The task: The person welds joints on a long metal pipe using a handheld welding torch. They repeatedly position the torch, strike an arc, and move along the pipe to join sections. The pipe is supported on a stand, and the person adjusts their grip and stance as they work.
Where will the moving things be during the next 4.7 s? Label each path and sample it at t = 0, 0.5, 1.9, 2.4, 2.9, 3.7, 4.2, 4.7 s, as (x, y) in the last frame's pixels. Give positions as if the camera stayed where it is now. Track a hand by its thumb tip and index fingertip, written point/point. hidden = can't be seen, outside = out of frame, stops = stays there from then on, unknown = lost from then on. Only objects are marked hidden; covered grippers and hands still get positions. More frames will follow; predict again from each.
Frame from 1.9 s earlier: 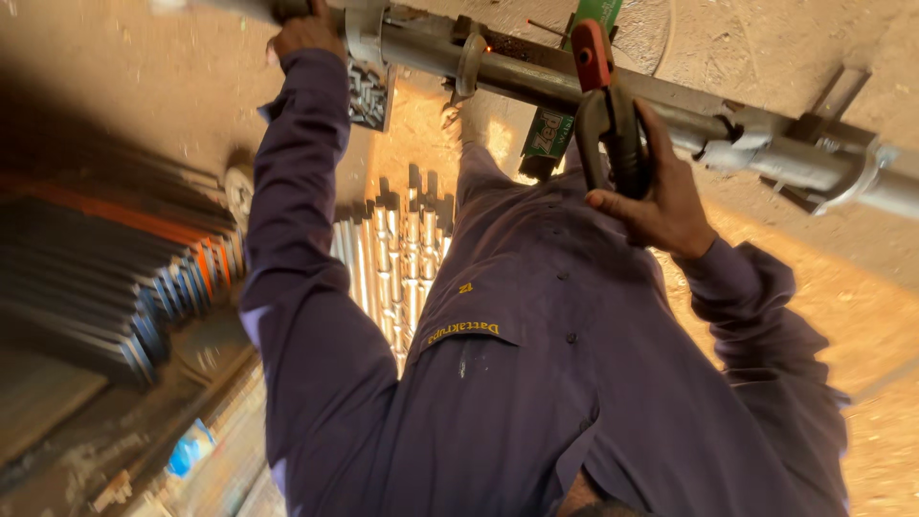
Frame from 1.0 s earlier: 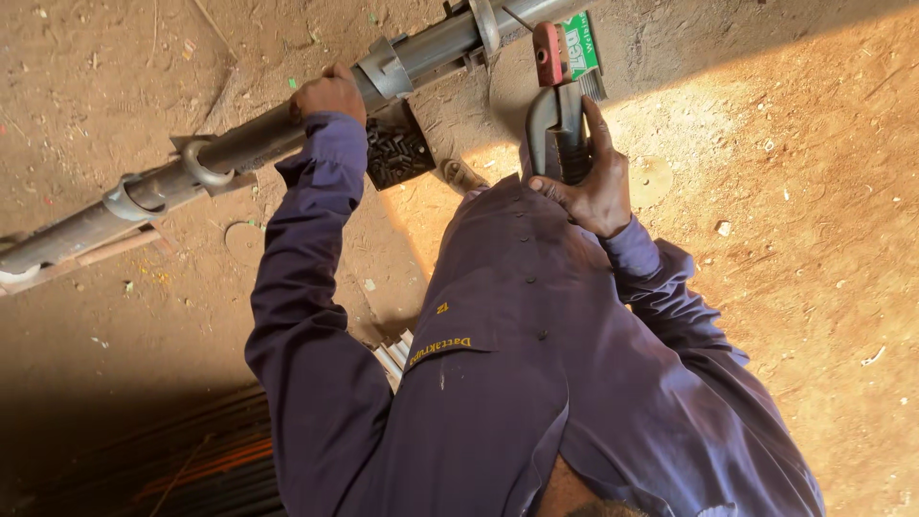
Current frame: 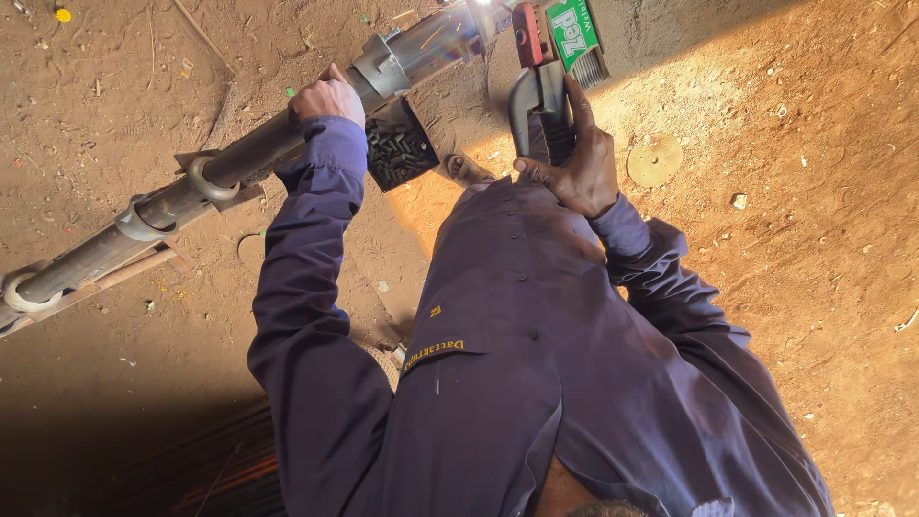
red and black welding electrode holder: (540, 86) (524, 88) (527, 94) (572, 66) (627, 119) (568, 97) (545, 40) (519, 36)
long steel pipe with collars: (424, 47) (424, 47) (424, 47) (424, 47) (409, 37) (381, 74) (354, 109) (354, 109)
left hand: (338, 69)/(322, 104) (326, 68)/(312, 99) (336, 90)/(319, 84) (336, 81)/(317, 70) (413, 65)/(369, 1) (377, 173)/(372, 161) (359, 212)/(352, 201) (385, 211)/(370, 209)
right hand: (514, 168)/(575, 78) (497, 171)/(558, 79) (500, 174)/(561, 79) (539, 141)/(605, 56) (589, 170)/(650, 101) (552, 177)/(597, 73) (554, 125)/(564, 9) (543, 113)/outside

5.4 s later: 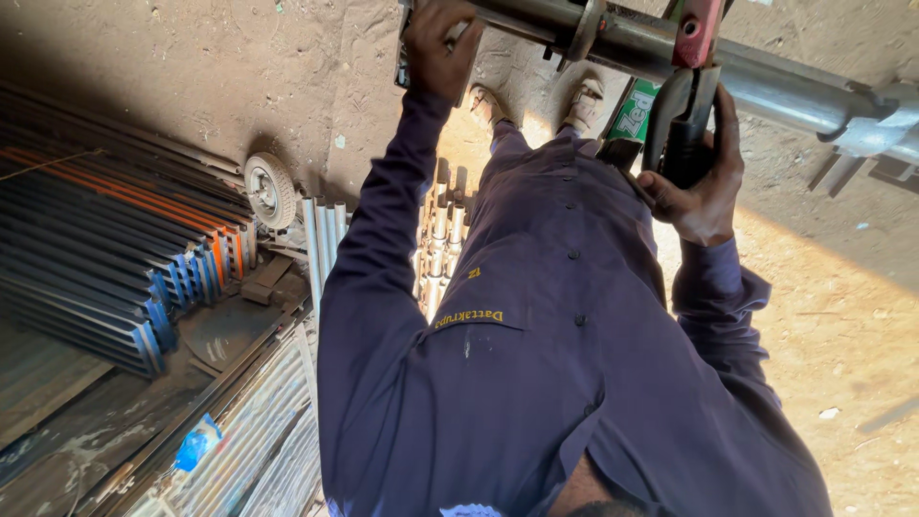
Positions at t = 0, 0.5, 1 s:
red and black welding electrode holder: (686, 98) (682, 111) (650, 103)
right hand: (639, 178)/(722, 86) (632, 186)/(716, 99) (610, 182)/(690, 85)

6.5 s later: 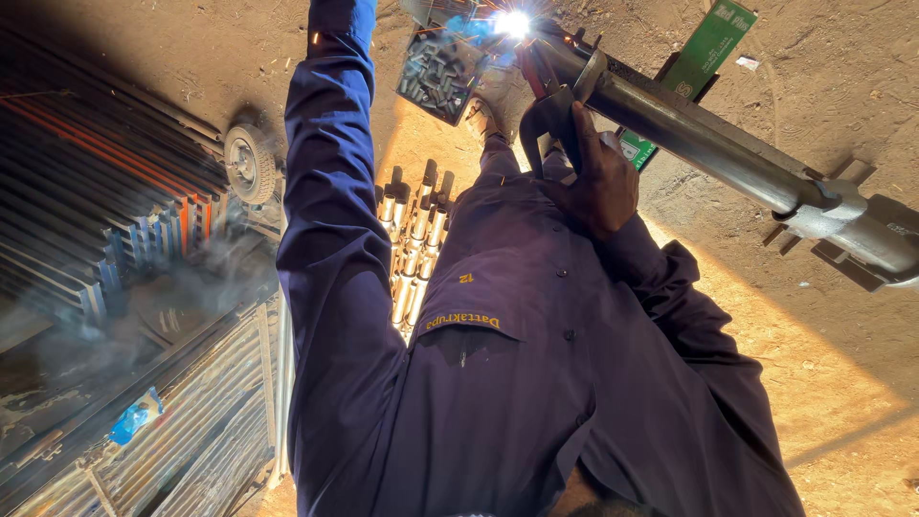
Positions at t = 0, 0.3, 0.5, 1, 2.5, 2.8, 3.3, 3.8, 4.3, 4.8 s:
red and black welding electrode holder: (553, 118) (551, 117) (548, 112) (543, 111) (628, 142) (577, 156) (523, 197) (531, 201) (506, 199) (429, 135)
long steel pipe with collars: (543, 49) (543, 49) (543, 49) (543, 49) (533, 28) (499, 28) (493, 24) (490, 23) (522, 22) (478, 17)
right hand: (537, 184)/(583, 98) (536, 181)/(584, 98) (535, 180)/(582, 95) (532, 160)/(562, 91) (571, 190)/(661, 136) (524, 183)/(613, 155) (474, 208)/(547, 206) (484, 215)/(551, 206) (463, 218)/(526, 206) (384, 154)/(451, 147)

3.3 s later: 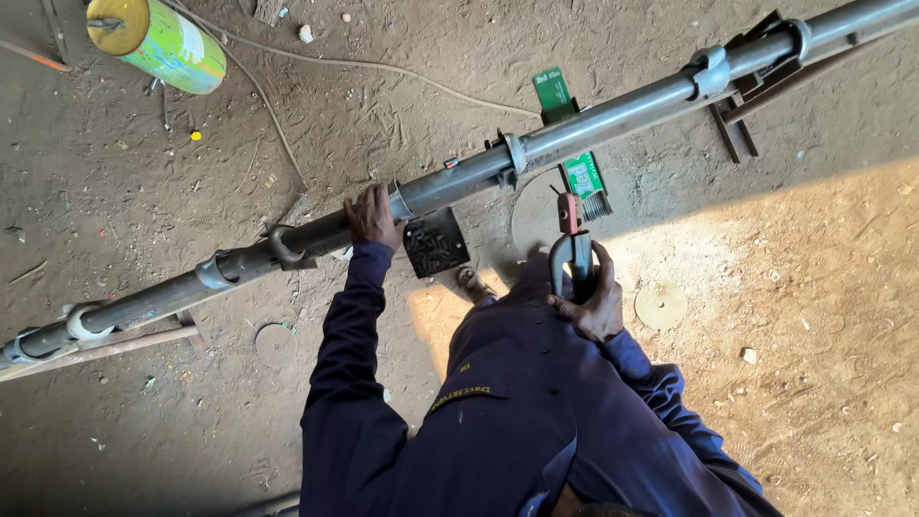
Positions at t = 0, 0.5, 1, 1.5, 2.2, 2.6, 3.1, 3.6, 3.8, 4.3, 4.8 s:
red and black welding electrode holder: (573, 253) (580, 257) (563, 277) (472, 286) (411, 304) (401, 312) (361, 313) (340, 311) stops
long steel pipe with collars: (452, 182) (451, 186) (464, 178) (432, 197) (444, 194) (414, 202) (354, 232) (327, 242) stops
left hand: (405, 222)/(383, 182) (401, 218)/(381, 184) (447, 208)/(421, 160) (357, 231)/(337, 185) (336, 256)/(313, 205) (313, 268)/(297, 228) (311, 263)/(299, 226) (311, 261)/(300, 224) (313, 257)/(302, 222) stops
right hand: (550, 298)/(595, 241) (561, 301)/(597, 245) (550, 323)/(580, 267) (454, 332)/(493, 278) (404, 354)/(431, 292) (399, 359)/(418, 298) (347, 364)/(375, 303) (317, 360)/(358, 307) stops

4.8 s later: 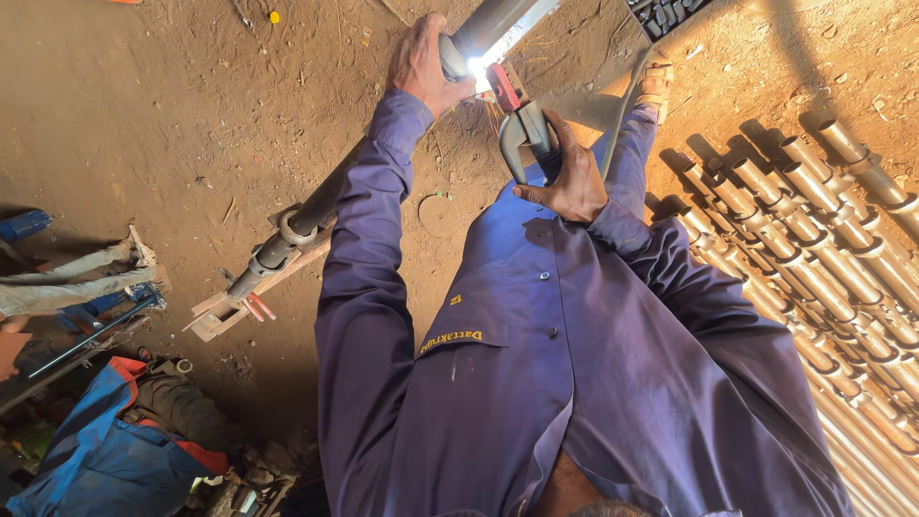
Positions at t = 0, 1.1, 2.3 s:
red and black welding electrode holder: (524, 126) (526, 129) (620, 105)
long steel pipe with collars: (488, 23) (488, 23) (510, 14)
right hand: (515, 194)/(547, 109) (520, 195)/(547, 110) (593, 189)/(650, 90)

